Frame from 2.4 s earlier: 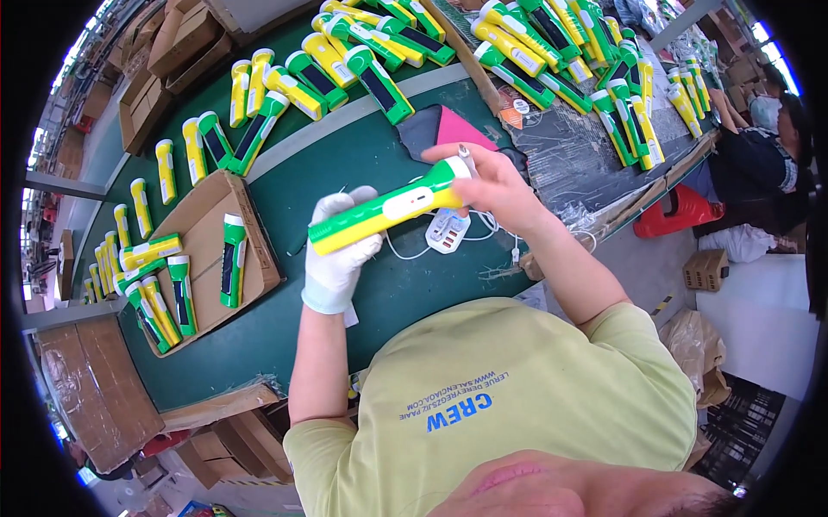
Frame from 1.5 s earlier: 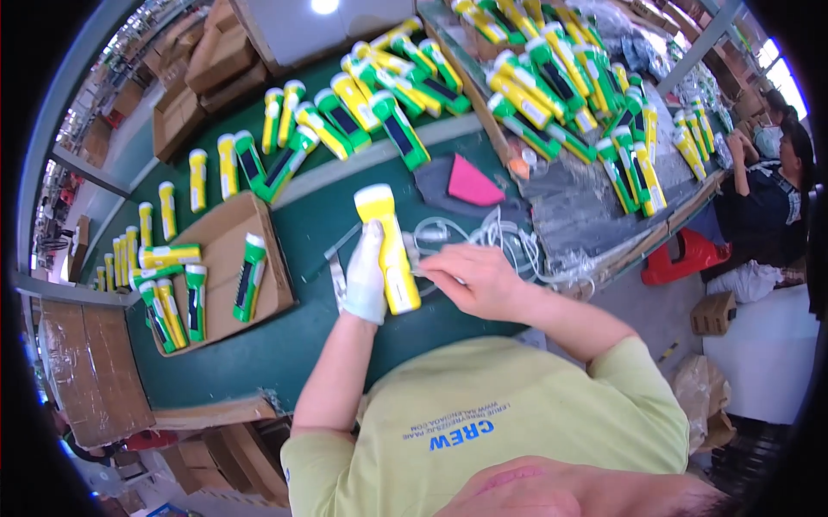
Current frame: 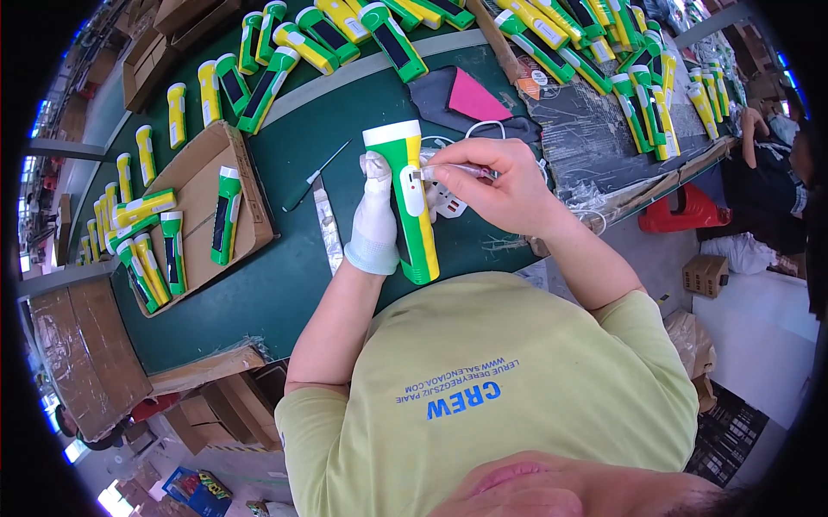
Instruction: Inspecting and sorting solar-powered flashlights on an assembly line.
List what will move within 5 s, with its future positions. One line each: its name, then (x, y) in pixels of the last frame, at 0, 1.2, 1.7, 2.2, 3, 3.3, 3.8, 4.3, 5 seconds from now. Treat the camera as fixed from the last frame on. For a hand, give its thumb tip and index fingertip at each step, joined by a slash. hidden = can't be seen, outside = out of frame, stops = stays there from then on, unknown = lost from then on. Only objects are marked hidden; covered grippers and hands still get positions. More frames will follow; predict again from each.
green and yellow flashlight: (405, 200) (655, 76) (659, 87) (666, 113) stops
green and yellow flashlight: (268, 90) (268, 90) (268, 90) (281, 87) (439, 163) (428, 164) (362, 151) (387, 165) (377, 155)
white charging cable: (498, 132) (559, 173) (542, 145) (579, 181) (529, 194) (524, 189) (517, 180) (517, 158) (510, 174)
left hand: (368, 155)/(424, 165) (424, 174)/(373, 106) (274, 104)/(250, 83) (299, 91)/(291, 88) (385, 195)/(352, 141) (365, 148)/(380, 152) (352, 125)/(379, 128) (380, 141)/(391, 136) (361, 125)/(387, 119)
right hand: (444, 175)/(436, 166) (593, 126)/(593, 103) (655, 103)/(672, 112) (613, 126)/(626, 135) (494, 117)/(480, 131) (469, 174)/(461, 119) (520, 116)/(487, 111) (432, 200)/(413, 190) (429, 259)/(418, 255)

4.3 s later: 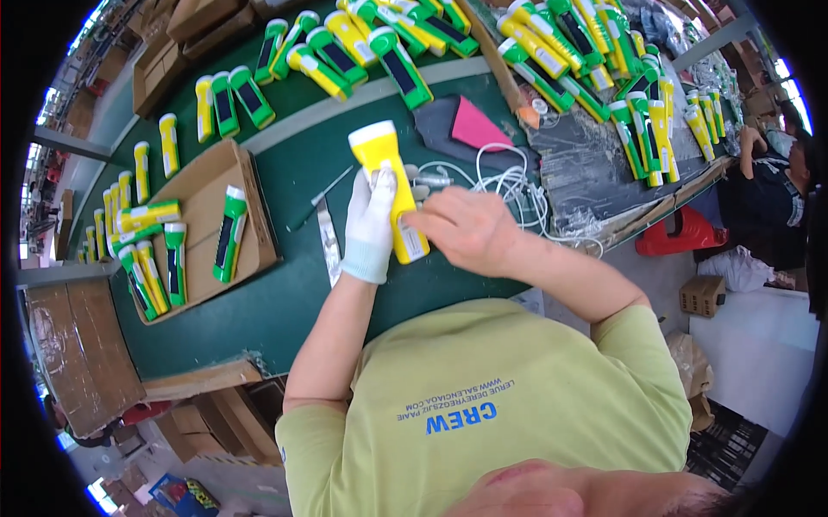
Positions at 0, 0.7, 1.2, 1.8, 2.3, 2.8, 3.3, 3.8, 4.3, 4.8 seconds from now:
green and yellow flashlight: (391, 191) (380, 184) (404, 225) (397, 226) (353, 203) (373, 212) (383, 209) (634, 87) (661, 33) (653, 54)
white charging cable: (515, 187) (508, 203) (524, 175) (526, 175) (511, 205) (511, 183) (510, 199) (549, 190) (547, 156) (545, 167)
left hand: (386, 168)/(395, 163) (368, 152)/(393, 147) (358, 173)/(424, 171) (366, 199)/(403, 183) (326, 168)/(365, 165) (321, 166)/(382, 163) (354, 159)/(391, 153) (402, 177)/(405, 158) (379, 166)/(382, 162) (398, 102)/(413, 84)
right hand: (433, 227)/(416, 217) (428, 283)/(418, 279) (436, 201)/(426, 195) (439, 206)/(431, 196) (531, 203)/(528, 188) (471, 231)/(504, 234) (426, 240)/(426, 256) (566, 147)/(566, 133) (643, 56)/(654, 67) (660, 72)/(662, 74)

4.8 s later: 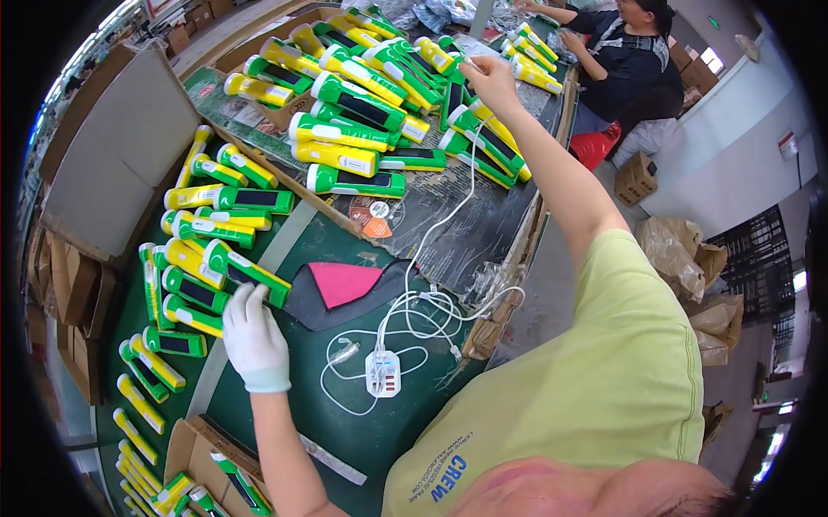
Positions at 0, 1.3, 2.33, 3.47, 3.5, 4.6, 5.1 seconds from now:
green and yellow flashlight: (440, 58) (462, 139) hidden hidden hidden hidden hidden
green and yellow flashlight: (246, 273) (338, 363) (316, 371) (334, 358) (329, 358) (282, 397) (297, 361)
white charging cable: (422, 246) (423, 373) (406, 345) (400, 355) (398, 347) (408, 376) (406, 346)
left hand: (264, 315)/(261, 291) (366, 460)/(310, 425) (291, 394)/(303, 377) (289, 409)/(316, 379) (289, 412)/(315, 377) (235, 415)/(259, 389) (298, 395)/(290, 371)
right hand: (458, 69)/(461, 65) (376, 322)/(355, 359) (362, 416)/(352, 419) (384, 431)/(373, 432) (377, 414)/(367, 416) (435, 324)/(421, 310) (372, 415)/(342, 381)

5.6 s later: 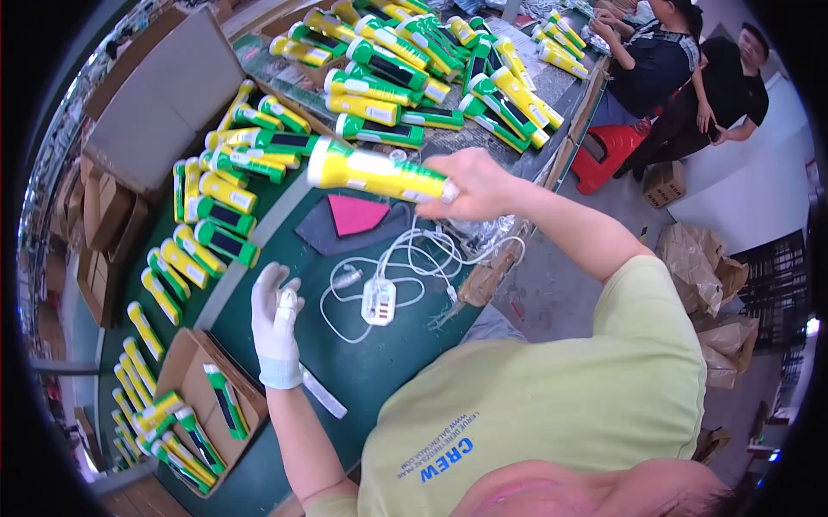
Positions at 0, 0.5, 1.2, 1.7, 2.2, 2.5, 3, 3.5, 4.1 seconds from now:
green and yellow flashlight: (382, 173) (410, 31) hidden hidden hidden hidden hidden hidden hidden
green and yellow flashlight: (225, 243) (225, 249) (231, 263) (308, 313) (295, 295) (287, 313) (287, 294) (292, 301) (307, 312)
white charging cable: (427, 243) (424, 203) (427, 248) (395, 293) (398, 280) (405, 270) (376, 243) (415, 255) (372, 229)
left hand: (288, 291)/(272, 267) (224, 240)/(191, 260) (218, 303)/(231, 285) (282, 353)/(255, 326) (290, 276)/(298, 261) (265, 296)/(288, 286) (303, 280)/(299, 266) (263, 288)/(273, 274) (275, 294)/(314, 264)
right hand: (426, 173)/(429, 138) (413, 47)/(434, 35) (415, 186)/(411, 178) (360, 235)/(337, 233) (346, 252)/(333, 220) (368, 238)/(355, 239) (343, 323)/(339, 321) (386, 377)/(379, 373) (345, 275)/(339, 278)

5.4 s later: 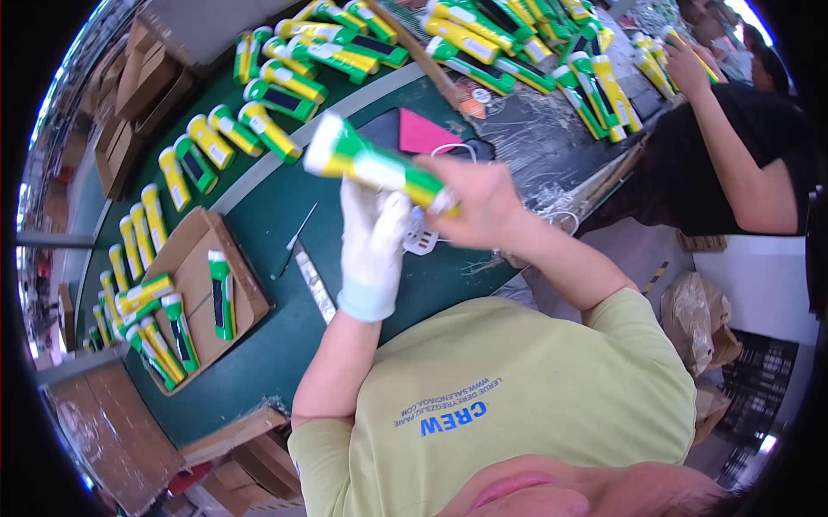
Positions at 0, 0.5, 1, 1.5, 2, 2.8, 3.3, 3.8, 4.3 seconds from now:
green and yellow flashlight: (379, 169) (432, 191) (529, 88) (560, 121) stops
green and yellow flashlight: (269, 132) (269, 132) (269, 132) (291, 148) (464, 172) (339, 209) (355, 216) (361, 197) (362, 236)
white charging cable: (459, 153) (482, 226) (496, 193) (489, 192) (478, 226) (469, 188) (465, 199) (477, 188) (489, 186)
left hand: (391, 193)/(366, 159) (442, 225)/(411, 161) (350, 159)/(320, 127) (300, 171)/(294, 152) (264, 224)/(250, 204) (318, 192)/(342, 183) (352, 191)/(359, 176) (322, 185)/(361, 166) (325, 210)/(371, 195)
right hand: (440, 199)/(432, 144) (475, 198)/(460, 165) (542, 136)/(554, 116) (526, 139)/(530, 129) (474, 114)/(435, 126) (399, 234)/(382, 225) (407, 278)/(395, 280) (401, 223)/(386, 220) (394, 205)/(384, 199)

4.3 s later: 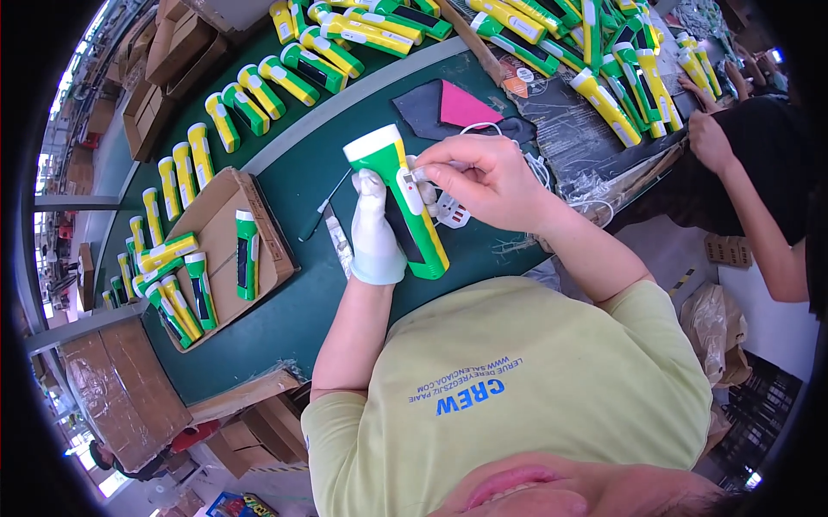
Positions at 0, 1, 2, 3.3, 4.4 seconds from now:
green and yellow flashlight: (399, 200) (532, 10) outside hidden hidden
green and yellow flashlight: (261, 92) (261, 92) (350, 109) (362, 182) (370, 171)
white charging cable: (530, 162) (529, 161) (524, 134) (499, 188) (497, 173)
left hand: (362, 171)/(409, 161) (361, 137)/(343, 116) (317, 148)/(301, 120) (341, 154)/(368, 152) (360, 141)/(382, 138)
right hand: (433, 172)/(424, 166) (550, 49)/(576, 34) outside (457, 148)/(448, 140) (432, 276)/(415, 271)

